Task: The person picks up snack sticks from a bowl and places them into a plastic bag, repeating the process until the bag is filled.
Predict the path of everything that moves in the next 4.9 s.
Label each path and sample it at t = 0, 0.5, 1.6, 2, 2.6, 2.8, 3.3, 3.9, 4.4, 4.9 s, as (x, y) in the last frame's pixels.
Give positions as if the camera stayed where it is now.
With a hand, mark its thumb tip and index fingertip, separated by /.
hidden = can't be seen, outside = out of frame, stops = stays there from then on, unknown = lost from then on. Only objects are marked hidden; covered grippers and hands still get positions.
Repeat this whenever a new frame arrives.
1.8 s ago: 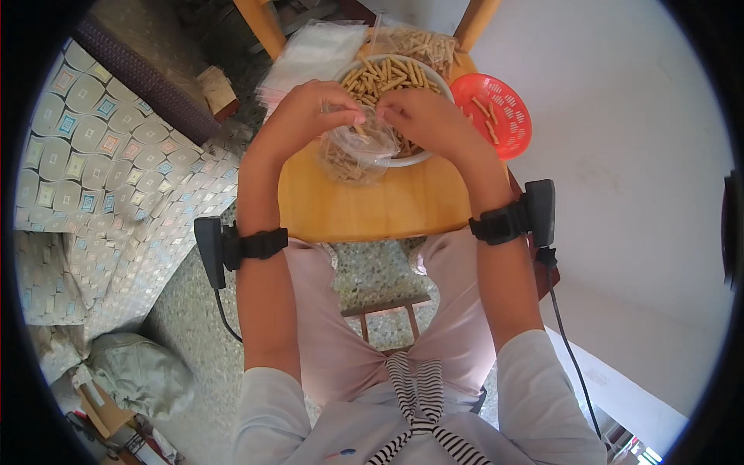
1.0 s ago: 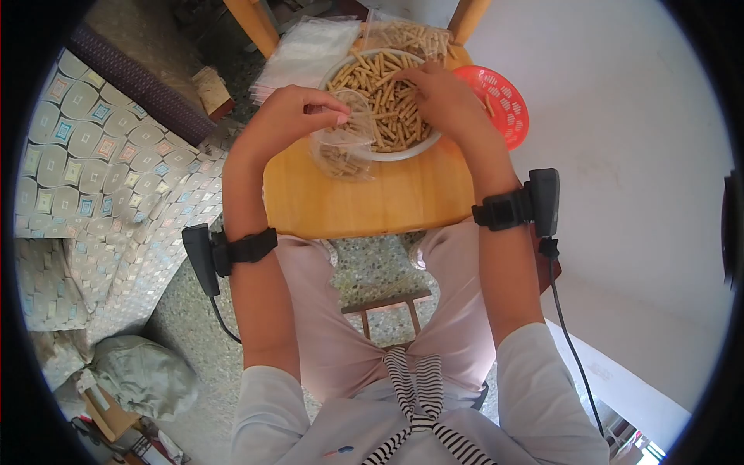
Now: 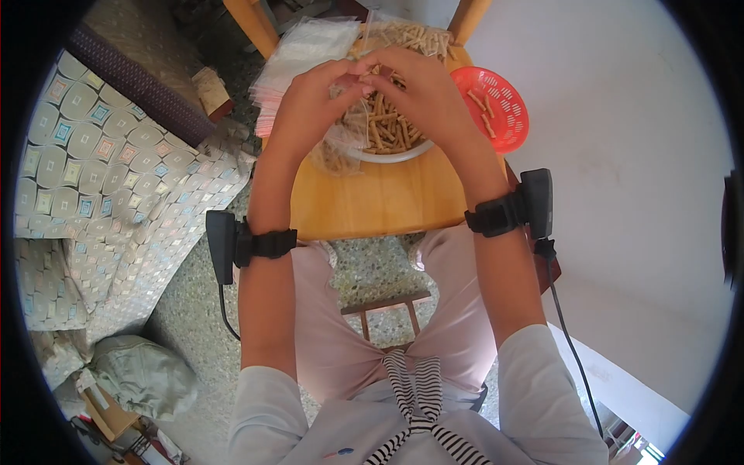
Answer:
tan snack stick: (364, 77) (378, 81) (364, 61) (347, 89) hidden hidden hidden hidden hidden hidden
tan snack stick: hidden hidden hidden hidden hidden hidden (378, 105) (359, 74) (373, 59) (359, 68)
left hand: (366, 93)/(360, 78) (371, 83)/(368, 71) (359, 68)/(355, 57) (332, 88)/(332, 81) (336, 106)/(337, 99) (326, 74)/(330, 69) (339, 127)/(352, 76) (344, 73)/(357, 63) (364, 68)/(368, 51) (360, 76)/(355, 61)
right hand: (368, 84)/(361, 73) (364, 91)/(371, 81) (361, 75)/(371, 60) (353, 106)/(366, 96) (362, 108)/(371, 107) (381, 97)/(389, 104) (393, 114)/(396, 105) (356, 87)/(358, 76) (371, 69)/(376, 57) (368, 69)/(367, 55)

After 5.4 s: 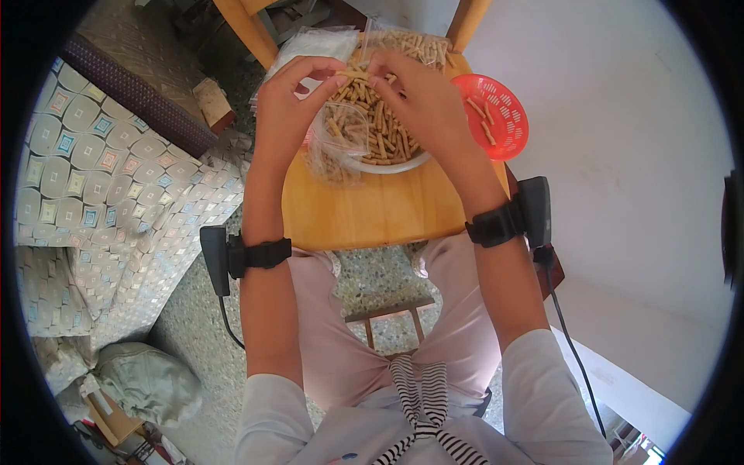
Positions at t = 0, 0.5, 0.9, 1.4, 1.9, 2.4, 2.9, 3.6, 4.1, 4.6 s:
clear plastic bag of snack sticks: (338, 144) (337, 154) (334, 152) (332, 152) (343, 157) (344, 162) (347, 164) (338, 159) (342, 163) (334, 160)
left hand: (342, 80)/(338, 68) (338, 122)/(334, 113) (339, 122)/(337, 117) (335, 96)/(331, 106) (366, 91)/(363, 85) (367, 94)/(359, 94) (372, 109)/(367, 96) (356, 83)/(352, 69) (373, 91)/(368, 81) (343, 116)/(341, 109)
right hand: (376, 81)/(380, 71) (358, 117)/(364, 114) (356, 105)/(366, 99) (349, 104)/(352, 102) (387, 134)/(362, 119) (387, 125)/(376, 106) (381, 93)/(380, 86) (382, 80)/(388, 68) (366, 99)/(365, 84) (354, 122)/(359, 120)

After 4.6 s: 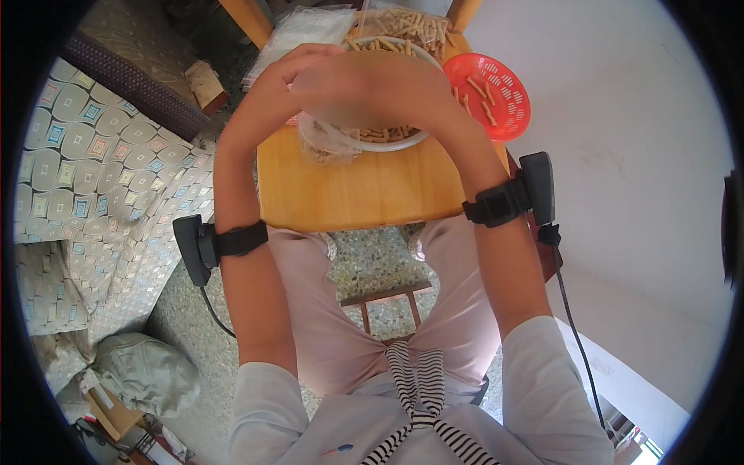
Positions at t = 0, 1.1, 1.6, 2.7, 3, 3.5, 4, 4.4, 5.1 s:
left hand: (339, 92)/(337, 85) (351, 110)/(359, 86) (320, 107)/(333, 93) (356, 60)/(352, 47) (335, 50)/(330, 38) (336, 68)/(339, 52) (343, 101)/(348, 87) (326, 108)/(339, 104) (333, 91)/(339, 90)
right hand: (351, 99)/(355, 98) (386, 119)/(387, 105) (373, 116)/(373, 107) (354, 60)/(353, 48) (337, 94)/(344, 85) (327, 137)/(339, 121) (351, 79)/(352, 77) (355, 77)/(344, 74) (360, 84)/(350, 71)

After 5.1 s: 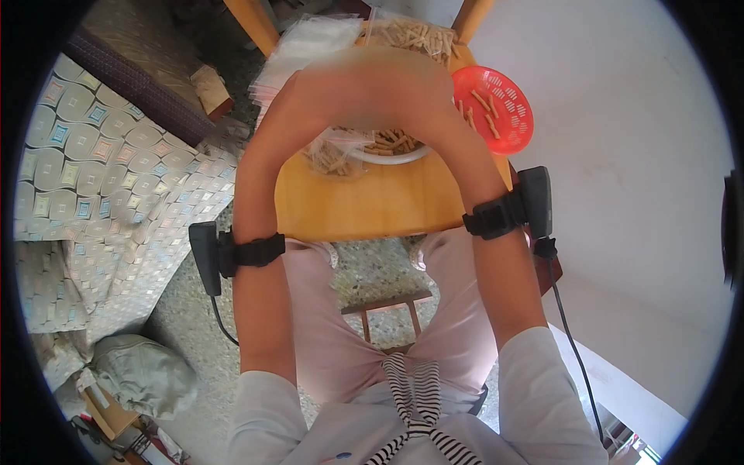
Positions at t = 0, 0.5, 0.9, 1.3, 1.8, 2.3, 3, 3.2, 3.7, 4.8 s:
clear plastic bag of snack sticks: (337, 149) (353, 148) (354, 149) (355, 148) (355, 147) (357, 148) (351, 144) (351, 145) (353, 144) (341, 150)
left hand: (340, 103)/(346, 102) (357, 94)/(352, 90) (361, 100)/(358, 90) (364, 84)/(362, 62) (365, 66)/(360, 54) (367, 61)/(361, 51) (355, 66)/(359, 49) (354, 67)/(357, 49) (353, 66)/(351, 50) (342, 134)/(342, 126)
right hand: (367, 95)/(357, 82) (382, 117)/(370, 99) (388, 95)/(374, 85) (371, 74)/(357, 54) (385, 55)/(372, 40) (362, 70)/(358, 58) (362, 69)/(361, 53) (357, 70)/(356, 56) (353, 71)/(354, 57) (405, 100)/(395, 84)

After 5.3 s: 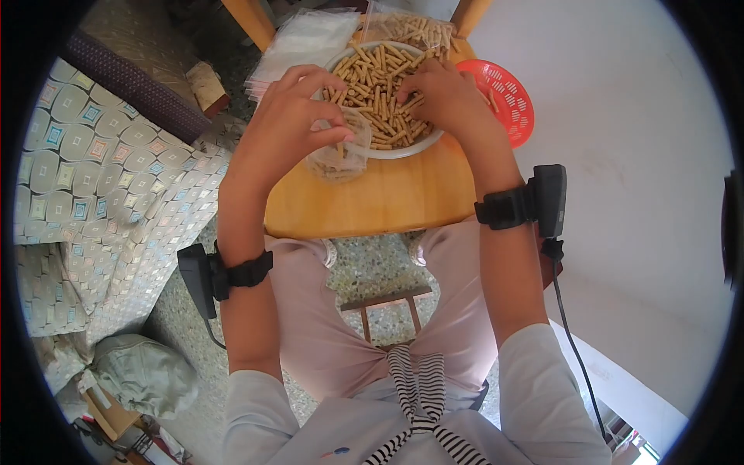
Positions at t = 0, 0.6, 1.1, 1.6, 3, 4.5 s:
tan snack stick: hidden (409, 104) (383, 79) (347, 73) (381, 72) (342, 70)
left hand: (347, 137)/(334, 125) (335, 160)/(332, 147) (364, 100)/(354, 75) (345, 85)/(338, 75) (373, 86)/(373, 72) (342, 79)/(347, 64)
right hand: (420, 116)/(407, 99) (413, 117)/(410, 101) (385, 82)/(388, 75) (362, 74)/(362, 64) (370, 78)/(375, 67) (349, 77)/(346, 66)

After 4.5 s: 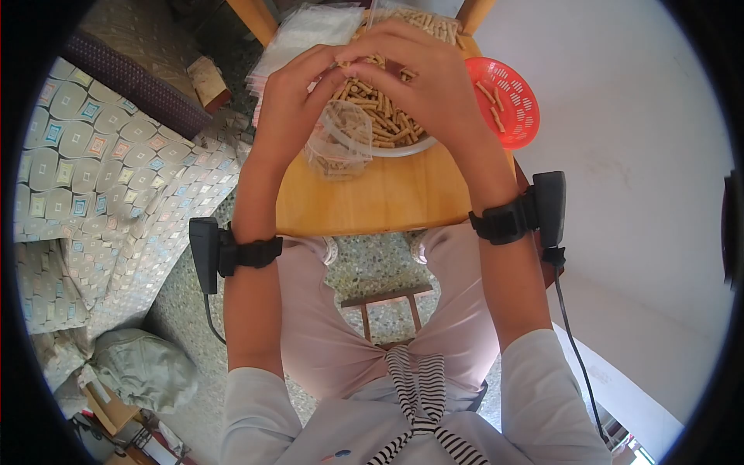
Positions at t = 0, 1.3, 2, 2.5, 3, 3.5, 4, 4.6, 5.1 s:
clear plastic bag of snack sticks: (339, 139) (341, 140) (342, 129) (340, 124) (329, 115) (331, 120) (333, 124) (335, 127) (329, 129)
tan snack stick: (344, 65) (342, 108) hidden hidden hidden hidden hidden hidden hidden
tan snack stick: hidden hidden hidden hidden hidden (360, 59) (354, 58) (328, 71) (360, 68)
left hand: (344, 74)/(349, 59) (333, 100)/(333, 88) (349, 103)/(343, 101) (338, 93)/(335, 93) (313, 76)/(322, 75) (345, 68)/(342, 44) (350, 79)/(348, 63) (346, 74)/(346, 60) (353, 81)/(349, 66)
right hand: (350, 72)/(347, 61) (355, 103)/(354, 104) (381, 63)/(378, 54) (378, 127)/(388, 107) (375, 119)/(375, 103) (370, 68)/(374, 66) (364, 59)/(363, 44) (338, 78)/(335, 64) (349, 79)/(351, 65)

